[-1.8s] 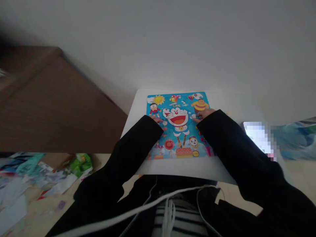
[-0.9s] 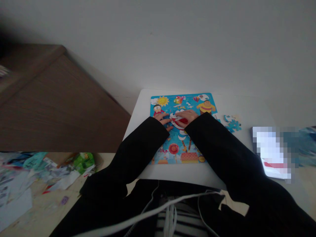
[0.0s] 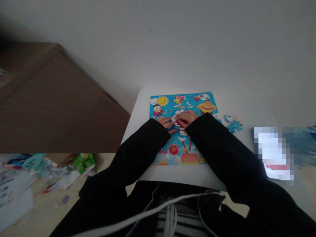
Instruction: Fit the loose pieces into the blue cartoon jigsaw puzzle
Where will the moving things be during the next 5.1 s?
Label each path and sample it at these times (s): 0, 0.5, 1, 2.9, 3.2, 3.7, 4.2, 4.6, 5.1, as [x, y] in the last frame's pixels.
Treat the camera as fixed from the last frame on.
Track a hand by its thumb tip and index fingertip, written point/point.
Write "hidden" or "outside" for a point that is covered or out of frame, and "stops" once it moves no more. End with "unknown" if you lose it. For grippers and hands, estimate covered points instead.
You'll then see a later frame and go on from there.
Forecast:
blue puzzle piece with white circle: [200, 119] [200, 119] [200, 119] [200, 119] [200, 119] [200, 119] [200, 119] [171, 125] [169, 127]
left hand: [176, 129]/[174, 123] [176, 129]/[174, 123] [174, 128]/[175, 123] [173, 131]/[175, 129] [172, 140]/[173, 131] [163, 147]/[161, 127] [161, 141]/[161, 126] [166, 137]/[163, 127] [168, 133]/[166, 128]
right hand: [178, 120]/[174, 118] [177, 122]/[176, 118] [179, 124]/[178, 123] [177, 130]/[176, 128] [206, 139]/[205, 136] [209, 125]/[205, 118] [201, 123]/[200, 114] [174, 122]/[176, 119] [171, 125]/[170, 123]

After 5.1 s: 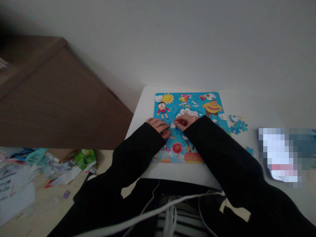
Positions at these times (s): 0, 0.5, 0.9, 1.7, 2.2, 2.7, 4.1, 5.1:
left hand: [171, 132]/[169, 127] [170, 129]/[171, 124] [170, 128]/[170, 124] [171, 128]/[170, 125] [169, 129]/[168, 125] [169, 130]/[170, 126] [169, 143]/[168, 124] [181, 145]/[177, 130]
right hand: [175, 123]/[174, 121] [176, 126]/[173, 122] [177, 126]/[175, 122] [183, 117]/[179, 116] [185, 124]/[181, 122] [182, 126]/[177, 123] [214, 135]/[211, 126] [227, 156]/[224, 152]

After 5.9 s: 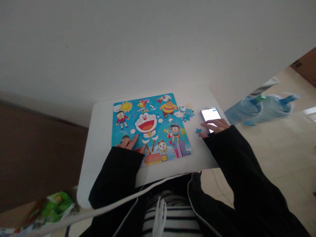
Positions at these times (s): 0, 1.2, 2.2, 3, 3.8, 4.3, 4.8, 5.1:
left hand: [142, 145]/[137, 135] [138, 149]/[137, 145] [136, 146]/[136, 140] [138, 142]/[139, 136] [138, 141]/[140, 138] [138, 140]/[140, 137] [143, 147]/[140, 137] [147, 155]/[138, 142]
right hand: [199, 130]/[201, 123] [166, 125]/[164, 122] [140, 135]/[133, 133] [145, 135]/[145, 134] [144, 138]/[145, 136] [144, 137]/[146, 137] [143, 144]/[144, 143] [157, 153]/[156, 144]

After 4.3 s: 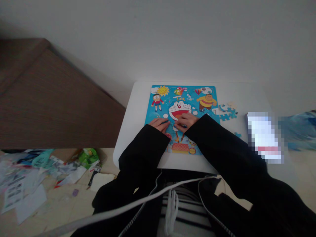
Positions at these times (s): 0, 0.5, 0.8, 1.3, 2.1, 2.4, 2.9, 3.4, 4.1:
plain blue puzzle piece: [238, 135] [238, 135] [238, 135] [238, 135] [235, 134] [235, 133] [231, 127] [202, 112] [201, 114]
left hand: [169, 125]/[170, 123] [172, 133]/[171, 123] [174, 142]/[168, 127] [175, 136]/[175, 123] [175, 138]/[174, 127] [174, 139]/[174, 128] [177, 142]/[177, 129] [196, 144]/[197, 131] [195, 144]/[198, 129]
right hand: [175, 123]/[176, 124] [173, 130]/[172, 129] [187, 143]/[186, 134] [233, 148]/[230, 143] [234, 139]/[236, 130] [235, 137]/[233, 128] [229, 126]/[233, 127] [198, 110]/[200, 112] [198, 110]/[201, 112]

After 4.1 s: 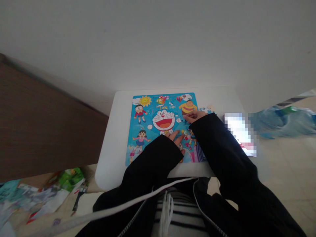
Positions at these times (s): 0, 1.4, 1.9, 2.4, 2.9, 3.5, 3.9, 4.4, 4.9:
plain blue puzzle piece: [185, 119] [190, 140] [188, 119] [194, 120] stops
left hand: [182, 150]/[184, 135] [188, 147]/[184, 139] [189, 146]/[185, 139] [187, 145]/[186, 138] [198, 134]/[194, 120] [198, 135]/[194, 121] [197, 134]/[194, 120] [196, 131]/[192, 119] [195, 131]/[193, 120]
right hand: [182, 116]/[185, 117] [190, 140]/[189, 138] [191, 116]/[188, 116] [194, 120]/[191, 118] unknown

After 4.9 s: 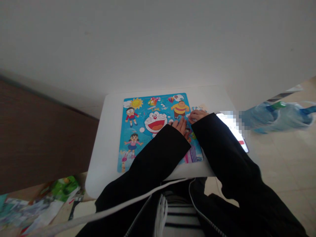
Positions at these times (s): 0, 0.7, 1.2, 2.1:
light blue puzzle piece: [202, 116] [202, 116] [198, 115] [186, 120]
left hand: [188, 131]/[186, 120] [182, 128]/[180, 120] [180, 127]/[180, 125] [182, 121]/[179, 124]
right hand: [188, 119]/[188, 121] [203, 109]/[201, 111] [198, 113]/[196, 114] [184, 122]/[184, 119]

